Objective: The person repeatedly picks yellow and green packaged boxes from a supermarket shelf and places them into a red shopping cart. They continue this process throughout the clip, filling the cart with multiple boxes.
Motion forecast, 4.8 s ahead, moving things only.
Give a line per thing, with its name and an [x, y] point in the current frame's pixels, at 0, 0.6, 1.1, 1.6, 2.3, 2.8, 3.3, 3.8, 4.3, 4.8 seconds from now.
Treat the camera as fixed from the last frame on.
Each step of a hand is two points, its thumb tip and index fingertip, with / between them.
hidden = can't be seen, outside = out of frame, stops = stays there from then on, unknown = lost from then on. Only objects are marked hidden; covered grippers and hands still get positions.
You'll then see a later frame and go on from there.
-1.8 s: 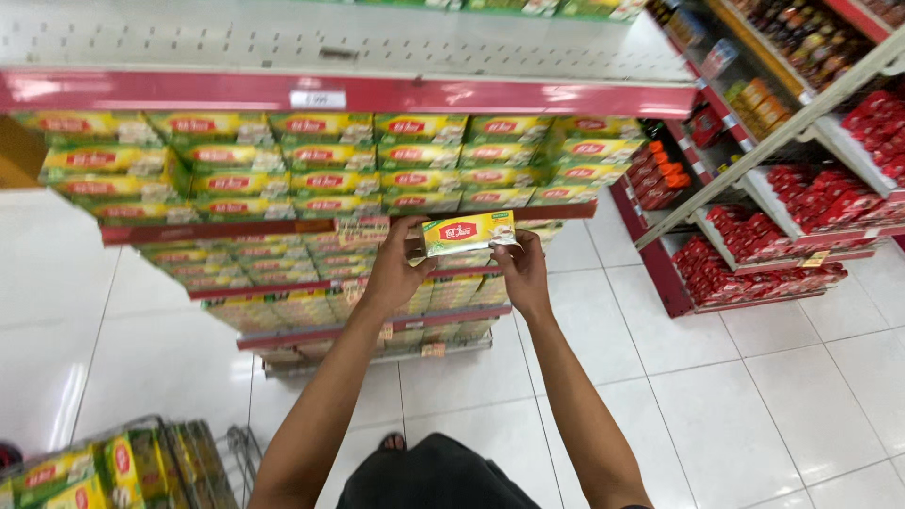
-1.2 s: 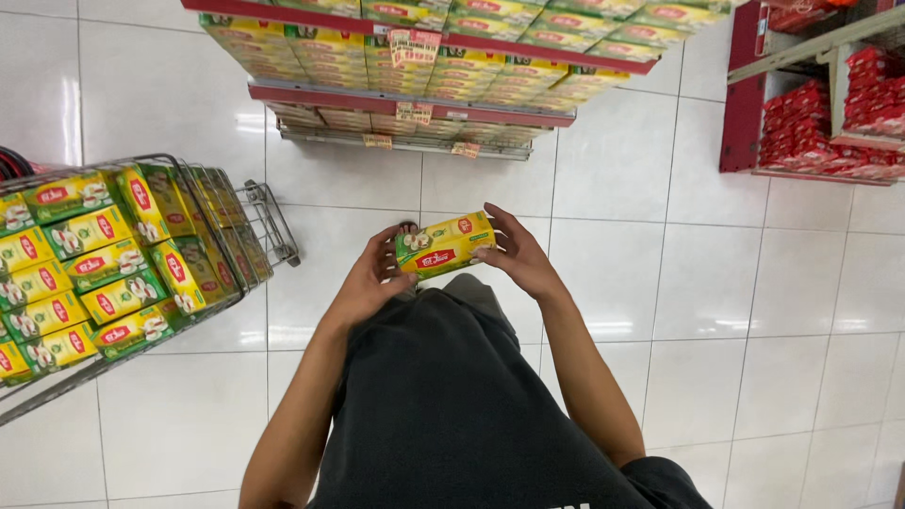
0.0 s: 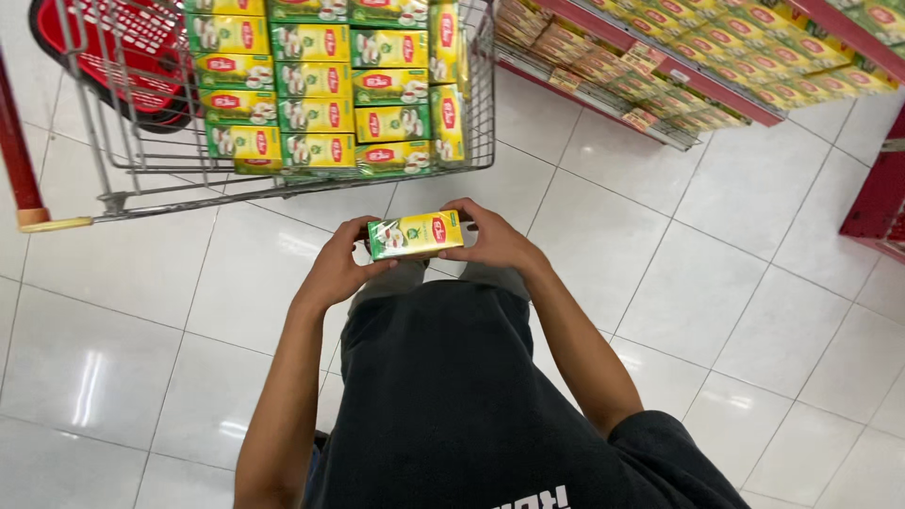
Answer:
yellow and green tea box: [414, 235] [228, 157] [237, 161] [242, 164] [260, 165] stops
left hand: [395, 269]/[376, 221] [202, 155]/[191, 158] [222, 171]/[203, 165] [222, 176]/[216, 159] [253, 169]/[254, 161] [260, 166]/[269, 124] [262, 166]/[272, 124] [265, 127]/[265, 87] [349, 163]/[334, 131] [382, 161]/[372, 145]
right hand: [440, 260]/[442, 211] [260, 160]/[277, 142] [250, 170]/[272, 156] [264, 164]/[277, 154] [279, 165]/[290, 165] [334, 125]/[353, 112] [393, 149]/[413, 137] [404, 335]/[423, 340] [469, 329]/[482, 335] [569, 332]/[577, 336]

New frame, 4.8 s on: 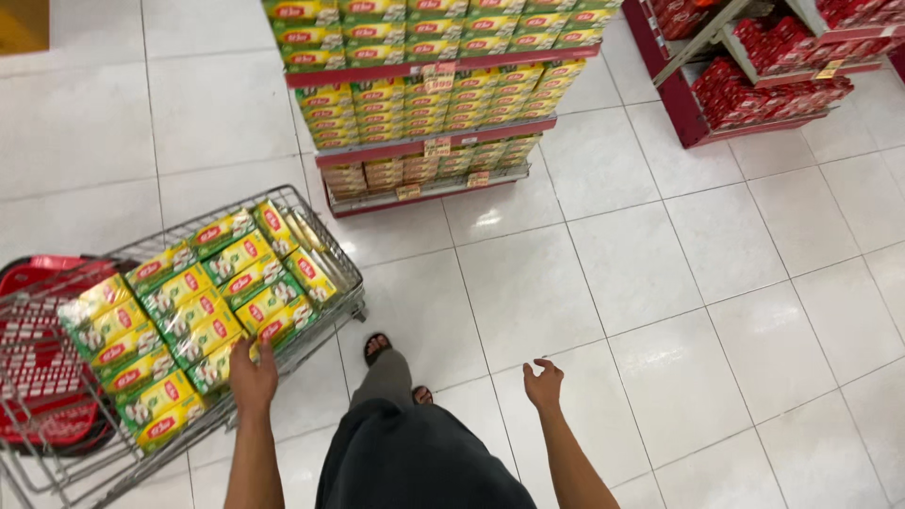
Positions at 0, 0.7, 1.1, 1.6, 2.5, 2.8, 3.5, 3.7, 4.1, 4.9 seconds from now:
yellow and green tea box: hidden outside outside outside outside outside outside [601, 49] [480, 298] [315, 340]
left hand: [267, 340]/[256, 335] [372, 151]/[366, 139] [485, 61]/[478, 46] outside outside outside outside [598, 48]/[543, 40] [482, 317]/[452, 310] [301, 359]/[284, 366]
right hand: [525, 364]/[537, 362] [564, 218]/[572, 213] [653, 23]/[657, 19] outside outside outside outside [624, 57]/[627, 37] [506, 281]/[486, 248] [325, 316]/[325, 318]

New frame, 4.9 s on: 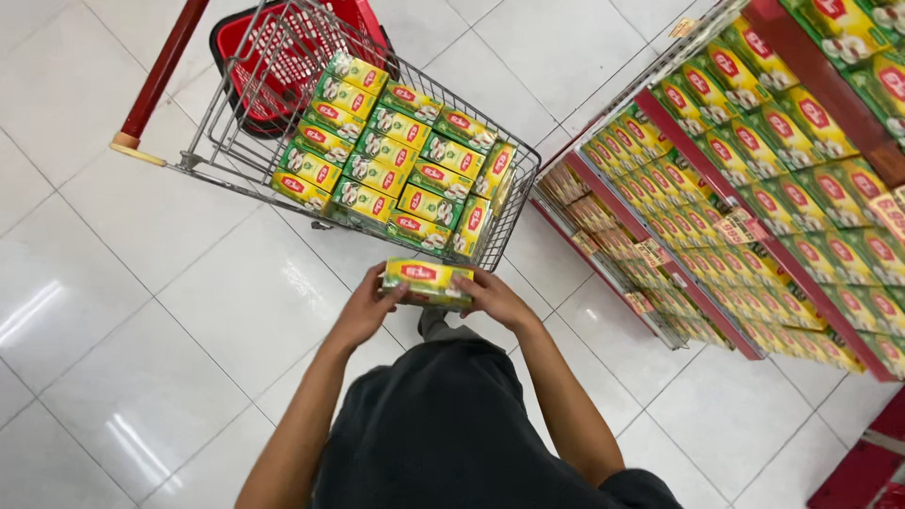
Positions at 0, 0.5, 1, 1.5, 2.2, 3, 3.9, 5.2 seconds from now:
yellow and green tea box: [428, 280] [404, 211] [361, 111] [349, 50] [363, 60] [354, 57] stops
left hand: [409, 285]/[392, 264] [374, 201]/[374, 222] [330, 116]/[325, 100] [325, 69]/[328, 44] [363, 77]/[372, 68] [410, 162]/[419, 123] [428, 304]/[435, 269] outside
right hand: [454, 277]/[450, 270] [419, 210]/[427, 204] [371, 102]/[401, 128] [370, 82]/[396, 83] [423, 256]/[444, 270] [424, 313]/[440, 320] [439, 453]/[442, 456] outside

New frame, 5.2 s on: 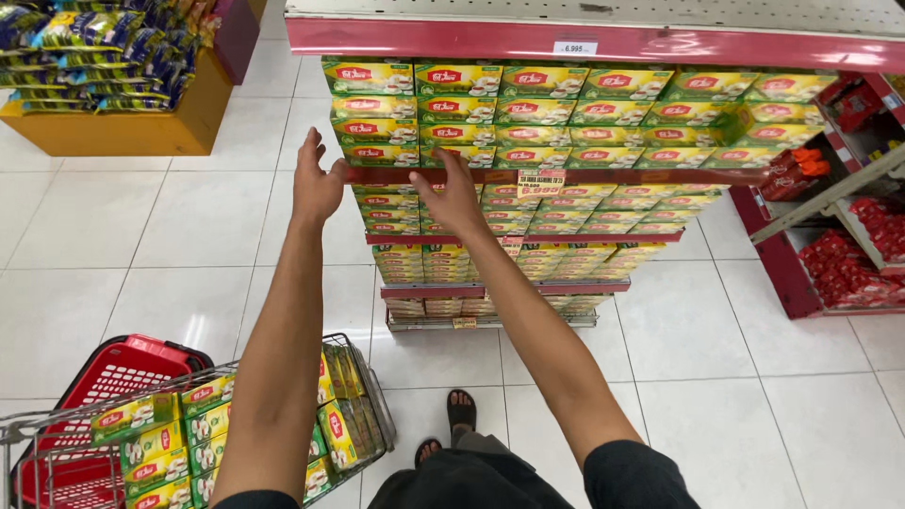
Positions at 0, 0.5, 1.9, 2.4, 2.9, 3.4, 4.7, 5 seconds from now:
yellow and green tea box: [373, 109] [367, 115] outside outside [106, 470] [130, 452] stops
left hand: [343, 164]/[315, 131] [345, 148]/[316, 117] outside outside outside [127, 504]/[138, 470] outside outside
right hand: [412, 175]/[437, 149] [404, 144]/[414, 123] outside outside/[209, 507] [118, 454]/[162, 433] [170, 455]/[189, 427] outside outside

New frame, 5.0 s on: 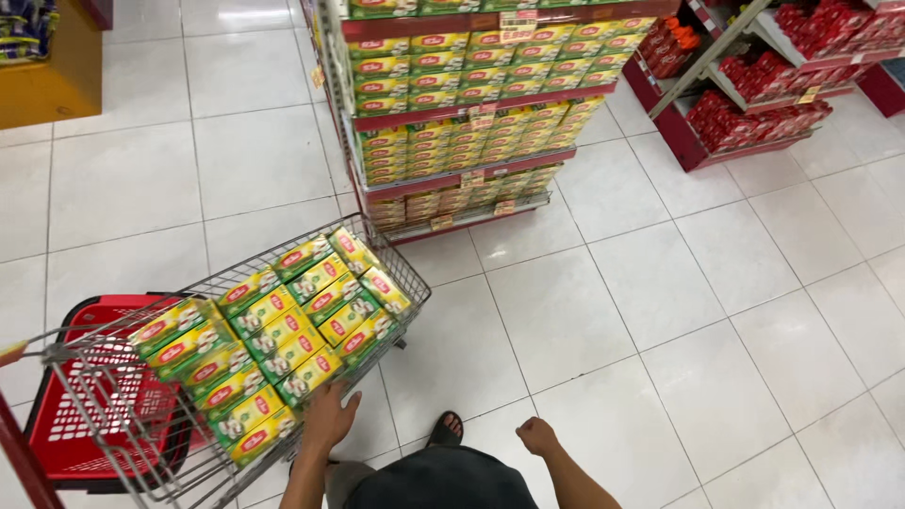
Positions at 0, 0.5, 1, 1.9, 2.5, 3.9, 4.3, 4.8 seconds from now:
yellow and green tea box: hidden hidden outside outside outside [524, 286] [484, 403] [385, 410]
left hand: [360, 390]/[348, 380] [456, 371]/[439, 362] [512, 243]/[500, 240] outside outside [547, 297]/[505, 293] [494, 431]/[460, 428] [387, 440]/[355, 447]
right hand: [516, 429]/[521, 429] [550, 402]/[552, 405] [570, 249]/[570, 253] outside outside [547, 252]/[528, 242] [504, 369]/[476, 361] [392, 379]/[383, 381]

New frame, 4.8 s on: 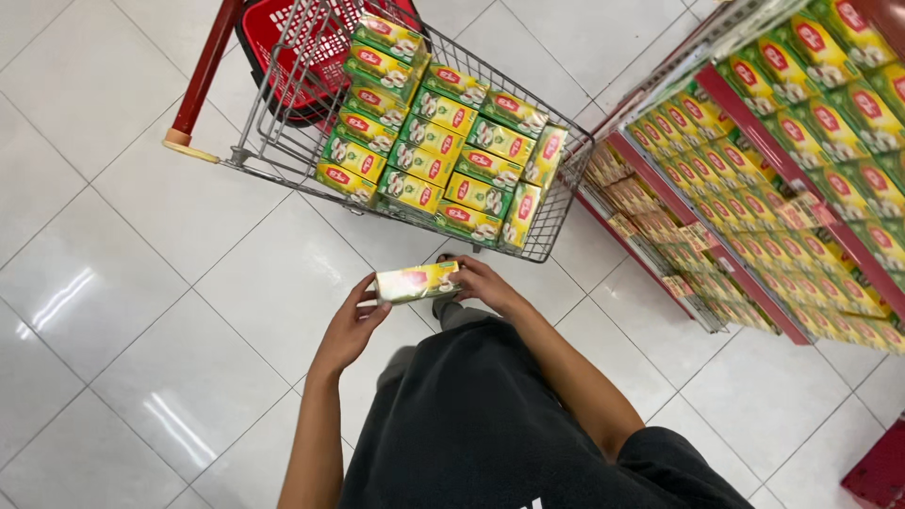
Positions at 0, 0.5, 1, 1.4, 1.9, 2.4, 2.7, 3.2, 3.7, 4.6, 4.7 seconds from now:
yellow and green tea box: [419, 281] [383, 164] [361, 81] [369, 93] [369, 109] [379, 99] [375, 96] [369, 85] [375, 95] stops
left hand: [391, 304]/[374, 275] [347, 187]/[338, 163] [335, 109]/[329, 82] [345, 127]/[362, 101] [348, 127]/[361, 111] [368, 123]/[371, 116] [371, 115]/[379, 102] [343, 118]/[370, 96] [378, 221]/[401, 222] [498, 290]/[507, 285] [514, 290]/[515, 285]
right hand: [448, 275]/[443, 266] [409, 171]/[421, 167] [378, 90]/[422, 104] [380, 119]/[411, 109] [382, 139]/[390, 128] [399, 135]/[402, 132] [385, 130]/[406, 119] [386, 114]/[416, 82] [488, 227]/[497, 219] [518, 409]/[523, 409] [548, 382]/[554, 382]

